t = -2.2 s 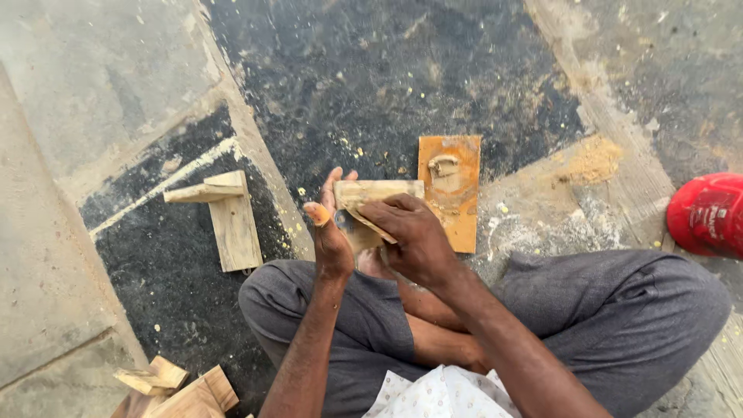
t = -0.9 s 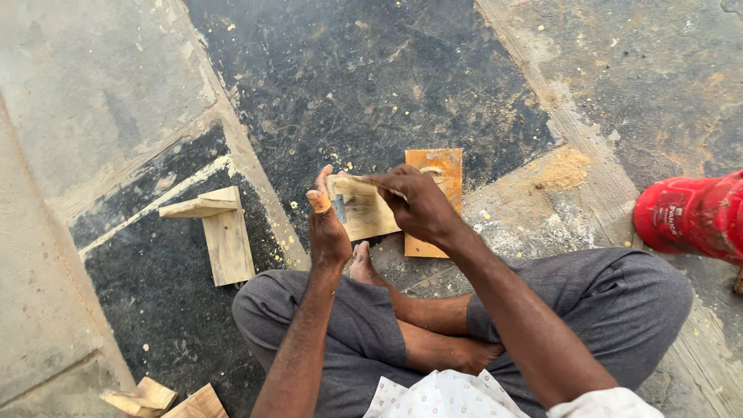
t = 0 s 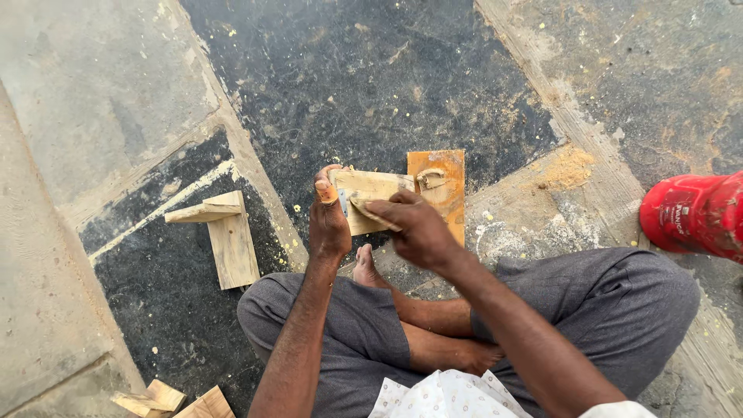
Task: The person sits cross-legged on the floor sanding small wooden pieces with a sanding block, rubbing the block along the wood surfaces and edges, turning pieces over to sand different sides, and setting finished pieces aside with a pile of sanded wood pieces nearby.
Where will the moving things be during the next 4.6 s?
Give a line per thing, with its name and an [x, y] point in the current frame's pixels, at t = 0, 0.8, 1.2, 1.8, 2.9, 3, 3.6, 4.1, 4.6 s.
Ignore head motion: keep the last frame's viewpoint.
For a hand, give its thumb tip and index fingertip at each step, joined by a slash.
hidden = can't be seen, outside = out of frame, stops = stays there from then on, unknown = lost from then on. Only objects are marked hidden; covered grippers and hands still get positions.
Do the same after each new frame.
L-shaped wooden shelf with metal hanger: [374, 193] [373, 199] [369, 193] [369, 197] [367, 195] [364, 186] [375, 191] [375, 193] [388, 233]
flat dark sanding scraper: [371, 214] [397, 181] [369, 199] [385, 179] [376, 180] [374, 196] [396, 206] [432, 184] [440, 229]
left hand: [318, 184]/[338, 166] [332, 174]/[338, 163] [327, 172]/[337, 162] [327, 170]/[340, 160] [326, 165]/[336, 154] [325, 166]/[336, 156] [329, 164]/[336, 155] [333, 162]/[334, 156] [351, 207]/[354, 196]
right hand: [391, 223]/[361, 199] [401, 200]/[384, 182] [387, 213]/[369, 185] [393, 196]/[384, 187] [383, 185]/[365, 172] [384, 210]/[363, 197] [399, 207]/[383, 199] [439, 195]/[432, 182] [439, 235]/[442, 219]

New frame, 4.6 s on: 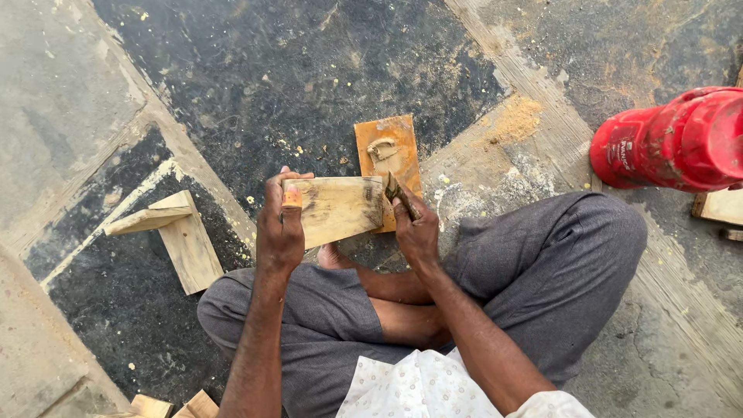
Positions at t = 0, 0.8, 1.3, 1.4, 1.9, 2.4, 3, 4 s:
flat dark sanding scraper: [398, 195] [378, 206] [368, 182] [352, 167] [385, 186] [386, 193] [390, 193] [380, 197]
right hand: [398, 201]/[400, 184] [380, 209]/[362, 194] [371, 193]/[370, 201] [365, 174]/[363, 182] [387, 192]/[386, 188] [392, 200]/[389, 196] [394, 196]/[391, 200] [383, 199]/[370, 189]

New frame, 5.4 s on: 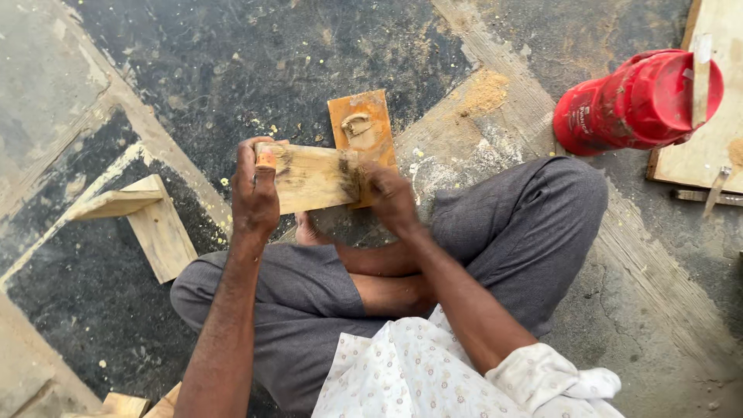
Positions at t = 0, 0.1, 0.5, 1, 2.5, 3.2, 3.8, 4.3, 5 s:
L-shaped wooden shelf with metal hanger: [311, 178] [311, 176] [312, 177] [310, 177] [314, 175] [302, 175] [309, 171] [315, 170] [308, 162]
flat dark sanding scraper: [355, 180] [348, 196] [356, 187] [360, 197] [368, 162] [333, 165] [339, 164] [363, 163] [321, 184]
right hand: [366, 191]/[352, 171] [363, 209]/[346, 183] [375, 196]/[350, 178] [374, 202]/[352, 183] [373, 169]/[370, 168] [346, 178]/[339, 170] [347, 186]/[326, 170] [366, 162]/[364, 165] [338, 190]/[311, 171]

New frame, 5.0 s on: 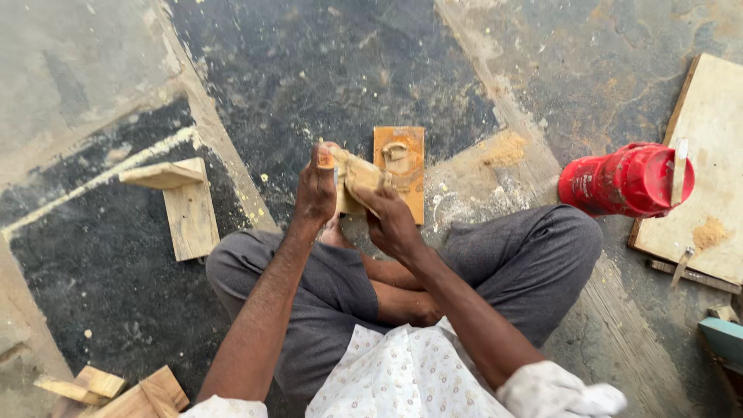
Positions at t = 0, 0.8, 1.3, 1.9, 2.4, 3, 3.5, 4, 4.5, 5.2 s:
L-shaped wooden shelf with metal hanger: [356, 178] [358, 185] [356, 184] [359, 185] [355, 184] [361, 184] [297, 181] [282, 183] [282, 184] [300, 171]
flat dark sanding scraper: [361, 199] [380, 171] [390, 185] [425, 185] [391, 183] [424, 183] [425, 193] [369, 169] [350, 226] [432, 210]
left hand: [322, 154]/[334, 150] [322, 154]/[333, 149] [322, 154]/[331, 149] [322, 155]/[334, 147] [318, 157]/[333, 150] [342, 158]/[335, 146] [240, 157]/[231, 163] [207, 158]/[223, 179] [207, 162]/[222, 180] [216, 156]/[235, 154]
right hand: [374, 206]/[356, 186] [374, 189]/[359, 171] [394, 186]/[390, 185] [425, 179]/[430, 174] [388, 179]/[387, 181] [426, 177]/[438, 171] [425, 197]/[424, 189] [364, 177]/[358, 164] [353, 227]/[338, 218] [433, 213]/[431, 200]

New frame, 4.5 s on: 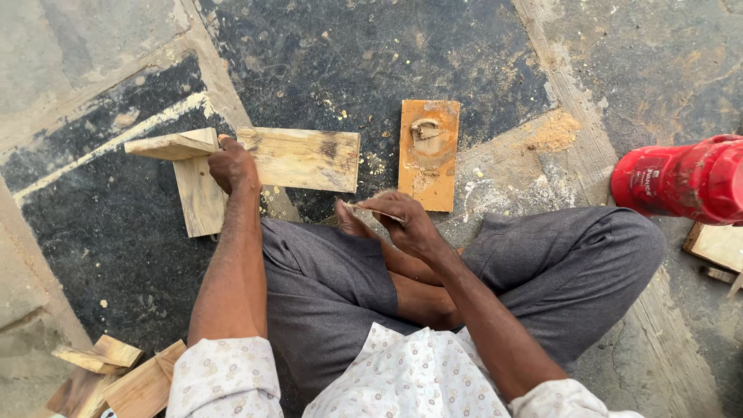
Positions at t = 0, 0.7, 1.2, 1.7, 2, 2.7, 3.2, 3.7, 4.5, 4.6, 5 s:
L-shaped wooden shelf with metal hanger: [301, 159] [322, 147] [340, 144] [332, 127] [336, 136] [346, 142] [327, 125] [342, 138] [339, 129] [341, 128] [338, 137]
flat dark sanding scraper: [374, 211] [466, 198] [416, 175] [335, 150] [331, 139] [446, 136] [340, 134] [328, 117] [379, 123] [390, 123] [333, 114]
left hand: [221, 131]/[236, 152] [230, 127]/[251, 125] [269, 119]/[286, 128] [286, 120]/[297, 131] [290, 123]/[300, 142] [286, 118]/[297, 143] [291, 114]/[307, 131] [285, 103]/[301, 113] [282, 88]/[295, 114] [285, 85]/[297, 111] [280, 86]/[291, 116]
right hand: [377, 212]/[362, 203] [466, 203]/[465, 187] [421, 184]/[417, 173] [333, 165]/[330, 154] [348, 158]/[335, 143] [463, 141]/[446, 145] [349, 145]/[339, 120] [352, 113]/[326, 111] [388, 151]/[361, 140] [402, 140]/[377, 134] [354, 130]/[331, 128]

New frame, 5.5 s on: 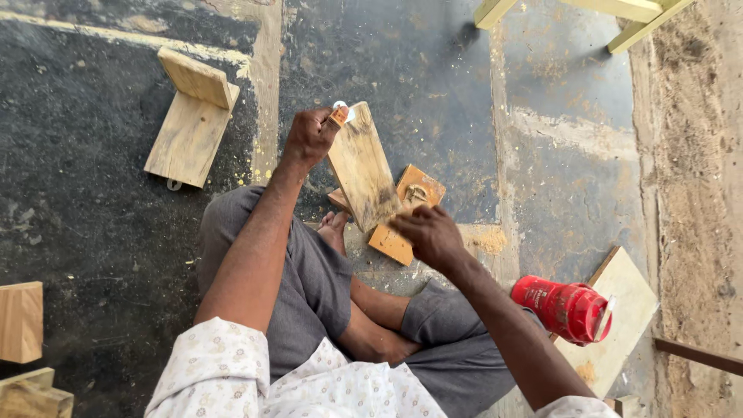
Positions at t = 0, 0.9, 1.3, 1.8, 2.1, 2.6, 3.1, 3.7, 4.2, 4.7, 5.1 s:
L-shaped wooden shelf with metal hanger: [363, 167] [355, 159] [360, 163] [361, 161] [358, 168] [358, 161] [362, 168] [362, 166] [364, 163] [339, 163] [342, 174]
flat dark sanding scraper: [401, 218] [378, 185] [402, 185] [397, 178] [362, 129] [384, 173] [379, 138] [392, 215] [460, 256] [477, 280] [467, 287]
left hand: [350, 105]/[331, 130] [349, 95]/[327, 124] [350, 94]/[328, 122] [356, 94]/[334, 120] [351, 94]/[337, 122] [357, 95]/[338, 123] [364, 92]/[349, 118] [362, 97]/[352, 118] [328, 108]/[336, 133] [267, 108]/[303, 108] [262, 112]/[305, 112]
right hand: [409, 225]/[389, 217] [383, 199]/[368, 191] [413, 184]/[392, 174] [405, 184]/[381, 174] [375, 138]/[358, 130] [392, 193]/[374, 180] [393, 147]/[376, 141] [400, 231]/[378, 225] [464, 258]/[465, 246] [483, 282]/[488, 262] [473, 290]/[482, 267]

